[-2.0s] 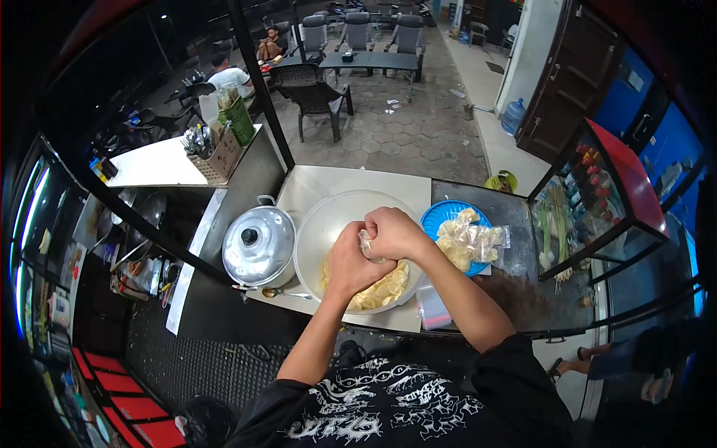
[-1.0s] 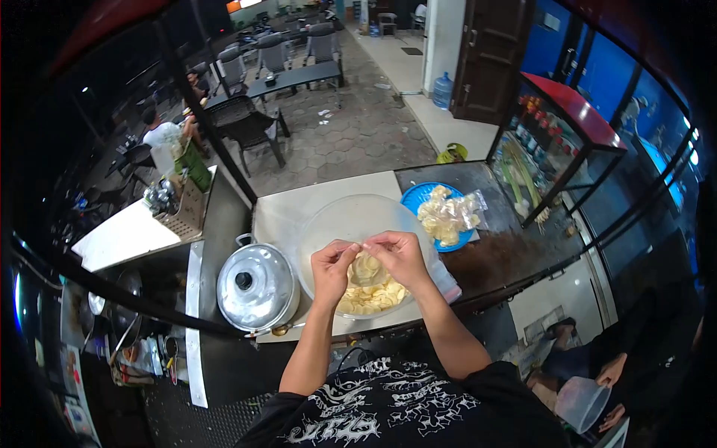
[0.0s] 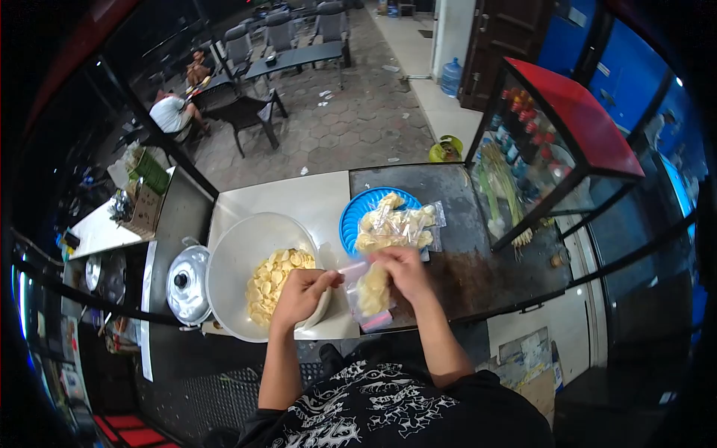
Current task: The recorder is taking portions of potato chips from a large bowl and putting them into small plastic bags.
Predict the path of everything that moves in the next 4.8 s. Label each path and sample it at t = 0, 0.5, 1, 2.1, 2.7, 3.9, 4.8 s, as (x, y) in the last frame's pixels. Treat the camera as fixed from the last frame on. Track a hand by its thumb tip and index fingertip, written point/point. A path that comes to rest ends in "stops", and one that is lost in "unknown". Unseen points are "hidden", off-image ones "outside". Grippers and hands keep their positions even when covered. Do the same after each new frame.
small plastic bag filled with chips: (371, 287) (410, 223) (405, 229) stops
empty clear zip bag: hidden hidden (365, 296) (374, 298) (317, 305) (235, 301) (256, 288)
left hand: (330, 272)/(337, 281) (245, 302)/(257, 304) (235, 294)/(241, 295) (231, 303)/(233, 306) (298, 323)/(309, 312) (234, 298)/(236, 300) (250, 282)/(253, 288)
right hand: (383, 255)/(377, 255) (419, 223)/(417, 226) (384, 311)/(392, 307) (377, 328)/(380, 325) (296, 341)/(289, 319) (237, 302)/(237, 304) (262, 290)/(264, 291)

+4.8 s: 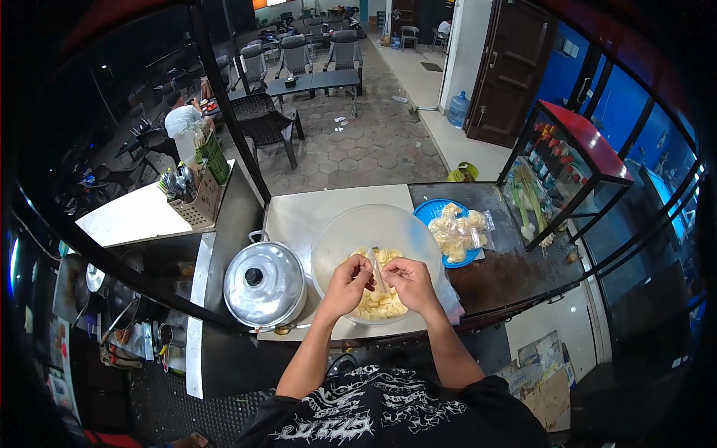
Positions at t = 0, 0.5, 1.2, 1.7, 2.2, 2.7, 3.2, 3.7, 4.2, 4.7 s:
empty clear zip bag: (376, 272) (384, 266) (380, 268) (369, 266) (366, 255) (369, 268) (373, 265) (386, 254) (379, 255) (368, 251)
left hand: (372, 266)/(372, 274) (383, 259)/(386, 270) (376, 269)/(383, 278) (364, 259)/(365, 273) (358, 255)/(353, 268) (362, 261)/(357, 258) (359, 257)/(359, 261) (370, 269)/(350, 220) (398, 267)/(379, 254) (385, 268)/(369, 234)
right hand: (385, 274)/(384, 275) (388, 266)/(387, 261) (383, 271)/(383, 274) (369, 268)/(373, 275) (371, 261)/(375, 268) (376, 268)/(365, 259) (385, 277)/(376, 252) (403, 270)/(397, 240) (400, 256)/(387, 254) (375, 264)/(361, 246)

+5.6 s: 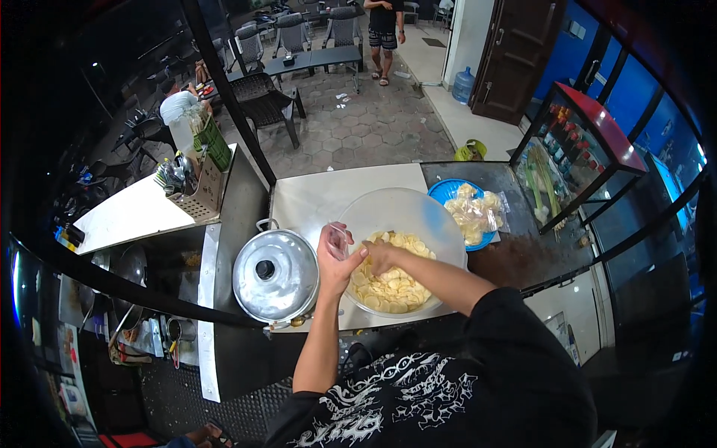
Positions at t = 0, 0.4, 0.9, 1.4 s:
empty clear zip bag: (338, 243) (346, 244) (348, 244) (358, 246)
left hand: (365, 251)/(345, 231) (375, 247)/(356, 235) (376, 250)/(355, 238) (384, 255)/(363, 235)
right hand: (374, 273)/(365, 246) (372, 271)/(363, 261) (372, 287)/(358, 274) (412, 256)/(404, 245)

